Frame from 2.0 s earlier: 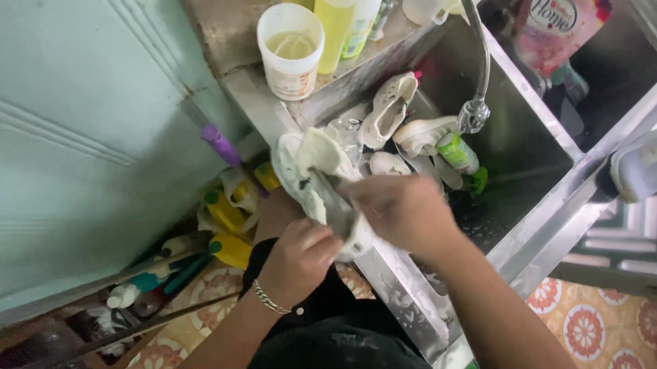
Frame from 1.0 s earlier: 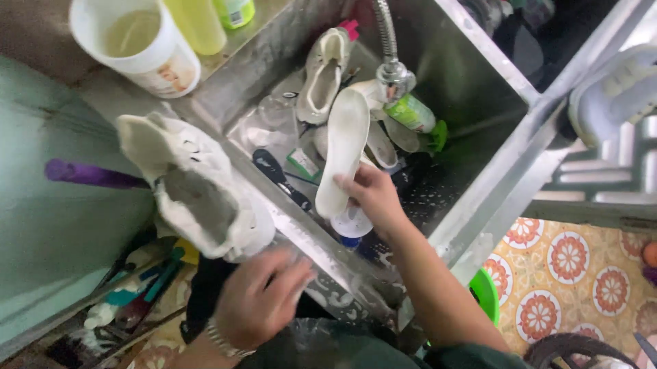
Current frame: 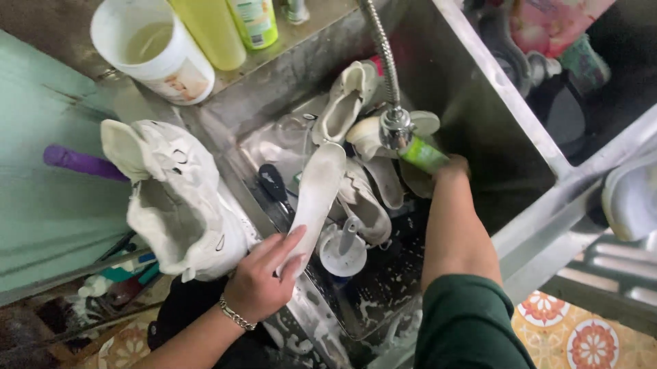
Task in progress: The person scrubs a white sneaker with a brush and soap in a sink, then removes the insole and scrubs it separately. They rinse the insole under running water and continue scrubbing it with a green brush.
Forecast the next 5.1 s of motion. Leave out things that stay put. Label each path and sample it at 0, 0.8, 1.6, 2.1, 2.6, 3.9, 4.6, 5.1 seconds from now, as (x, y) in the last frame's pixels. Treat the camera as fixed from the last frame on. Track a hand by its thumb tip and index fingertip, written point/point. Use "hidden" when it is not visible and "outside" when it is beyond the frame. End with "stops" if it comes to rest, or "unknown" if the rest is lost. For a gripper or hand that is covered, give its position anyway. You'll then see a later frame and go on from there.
white insole: (314, 205) (308, 194) (297, 191) (292, 189) (342, 192) (313, 265) (314, 273) (315, 274)
green spray bottle: (427, 157) (385, 268) (343, 274) (419, 214) (442, 174) stops
white brush with gray handle: (348, 236) (348, 236) (348, 236) (348, 236) hidden (310, 333) (337, 319) (340, 320)
left hand: (303, 258)/(303, 229) (302, 254)/(295, 210) (296, 249)/(285, 204) (296, 250)/(282, 205) (290, 242)/(312, 231) (305, 330)/(311, 273) (306, 338)/(313, 281) (304, 339)/(314, 283)
right hand: (470, 149)/(462, 154) (421, 254)/(409, 226) (311, 264)/(324, 264) (459, 200)/(456, 195) (332, 242)/(342, 227) (319, 341)/(326, 329) (331, 333)/(340, 322) (335, 334)/(340, 324)

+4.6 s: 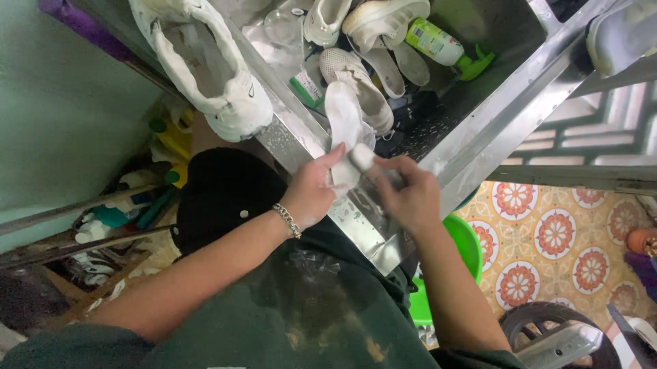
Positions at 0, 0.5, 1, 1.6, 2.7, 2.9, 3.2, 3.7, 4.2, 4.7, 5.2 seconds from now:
white insole: (344, 133) (346, 133) (347, 135) (351, 148) (353, 161) (353, 162) (354, 164) (358, 166) (358, 171) stops
white brush with gray handle: (374, 165) (376, 165) (379, 167) (370, 190) (334, 195) (355, 180) (343, 191) (362, 177) (383, 171) stops
left hand: (344, 191)/(342, 144) (343, 191)/(344, 145) (337, 194)/(343, 147) (334, 198)/(339, 161) (320, 202)/(327, 160) (325, 198)/(328, 159) (324, 201)/(325, 158) (329, 203)/(324, 156) (330, 208)/(323, 155) (332, 200)/(323, 154) (332, 196)/(324, 153)
right hand: (368, 180)/(374, 171) (372, 179)/(375, 172) (372, 179)/(376, 174) (363, 195)/(368, 185) (340, 191)/(343, 186) (352, 181)/(353, 173) (349, 185)/(349, 180) (356, 181)/(360, 176) (373, 190)/(378, 183) (368, 190)/(377, 189) (372, 193)/(380, 193)

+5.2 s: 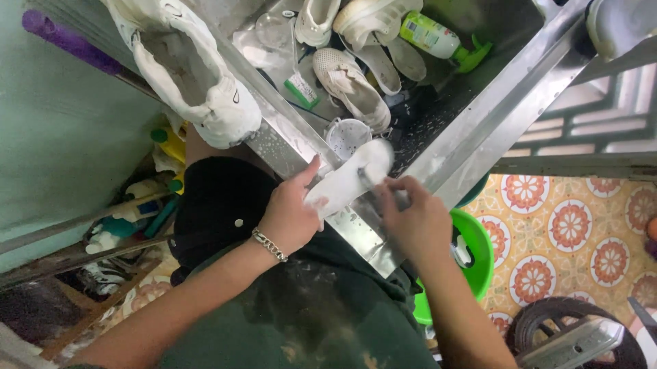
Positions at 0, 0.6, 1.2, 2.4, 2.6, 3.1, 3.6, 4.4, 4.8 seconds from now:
white insole: (349, 178) (361, 176) (352, 178) (357, 171) (356, 173) (355, 179) (358, 139) (344, 162) (347, 155)
white brush with gray handle: (378, 178) (350, 215) (381, 188) (371, 189) (370, 184) (380, 179) (390, 165) (363, 189) (348, 189)
left hand: (326, 203)/(317, 160) (325, 206)/(317, 161) (327, 210)/(320, 159) (324, 213)/(319, 165) (319, 221)/(312, 175) (314, 224)/(304, 186) (353, 197)/(340, 170) (298, 200)/(318, 179) (320, 203)/(322, 157)
right hand: (368, 198)/(377, 197) (354, 215)/(364, 213) (367, 203)/(378, 202) (355, 201)/(365, 199) (352, 195)/(360, 196) (372, 186)/(382, 186) (370, 182)/(377, 188) (364, 197)/(371, 178) (340, 199)/(346, 191)

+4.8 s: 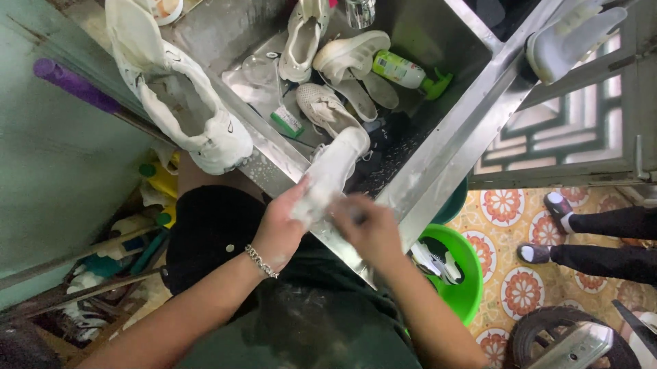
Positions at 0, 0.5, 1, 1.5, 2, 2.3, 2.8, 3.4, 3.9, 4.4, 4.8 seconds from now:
white insole: (331, 174) (331, 176) (332, 174) (332, 176) (331, 177) (332, 175) (333, 176) (328, 173) (326, 175) (324, 171) (303, 165)
white brush with gray handle: (334, 205) (327, 213) (327, 215) (336, 206) (333, 208) (325, 216) (321, 221) (339, 203) (344, 190) (337, 201) (369, 97)
left hand: (308, 220)/(308, 177) (311, 216)/(308, 172) (314, 216)/(308, 172) (311, 213)/(306, 171) (308, 214)/(307, 174) (310, 216)/(309, 172) (311, 213)/(306, 173) (310, 216)/(306, 173) (311, 217)/(306, 173) (310, 217)/(302, 173) (287, 196)/(279, 167)
right hand: (327, 214)/(332, 207) (325, 219)/(330, 212) (327, 216)/(332, 206) (334, 200)/(338, 198) (336, 202)/(339, 201) (330, 206)/(333, 207) (330, 208)/(331, 214) (339, 202)/(338, 198) (337, 198)/(338, 194) (333, 197)/(335, 193) (354, 123)/(350, 100)

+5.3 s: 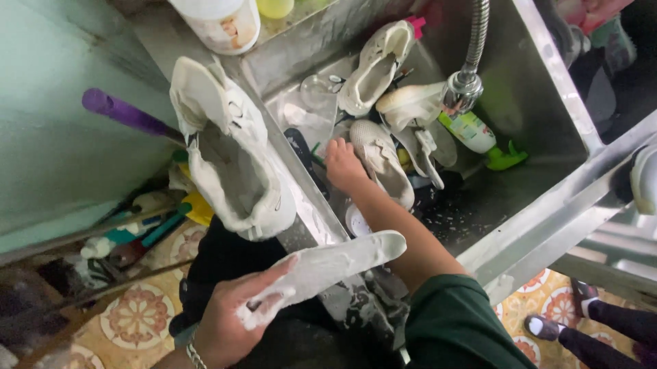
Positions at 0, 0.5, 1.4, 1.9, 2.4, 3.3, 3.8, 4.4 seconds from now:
white insole: (323, 269) (326, 265) (352, 270) (369, 274) (362, 273) (396, 270) (414, 282) (364, 294)
green scrub brush: (329, 159) (329, 157) (401, 273) (349, 291) (350, 285) (348, 314) (363, 334) (391, 307)
left hand: (284, 296)/(293, 261) (283, 287)/(290, 244) (331, 293)/(331, 255) (348, 303)/(353, 262) (338, 298)/(346, 262) (344, 299)/(356, 265) (352, 312)/(373, 276) (346, 313)/(370, 282)
right hand: (334, 162)/(331, 159) (339, 171)/(344, 156) (419, 266)/(407, 241) (361, 257)/(367, 274) (367, 254)/(369, 272) (362, 274)/(363, 294) (388, 286)/(381, 307) (401, 279)/(396, 299)

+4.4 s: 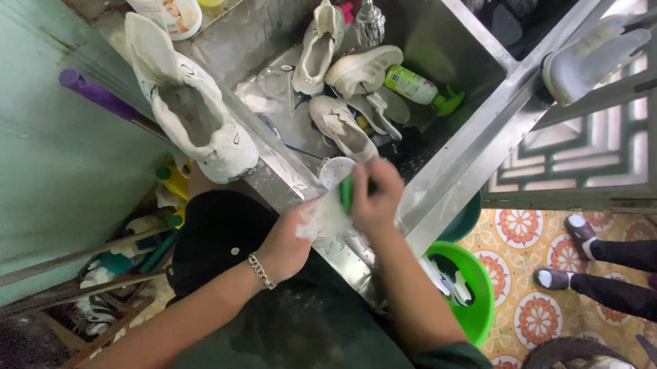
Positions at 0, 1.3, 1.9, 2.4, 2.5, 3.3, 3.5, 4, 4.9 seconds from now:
white insole: (334, 208) (325, 211) (325, 209) (310, 209) (340, 189) (333, 190) (315, 201) (308, 209) (304, 173)
green scrub brush: (348, 194) (344, 193) (346, 191) (326, 193) (298, 227) (303, 230) (324, 199) (322, 192) (283, 218)
left hand: (321, 226)/(338, 199) (318, 222)/(334, 194) (324, 217)/(326, 194) (311, 223)/(311, 194) (311, 223)/(311, 194) (316, 222)/(311, 193) (309, 223)/(308, 194) (299, 221)/(298, 201) (292, 230)/(295, 221)
right hand: (354, 173)/(356, 196) (354, 173)/(353, 196) (352, 170)/(353, 194) (325, 176)/(330, 191) (314, 192)/(318, 204) (320, 194)/(324, 205) (330, 181)/(335, 193) (323, 176)/(326, 188) (297, 185)/(300, 197)

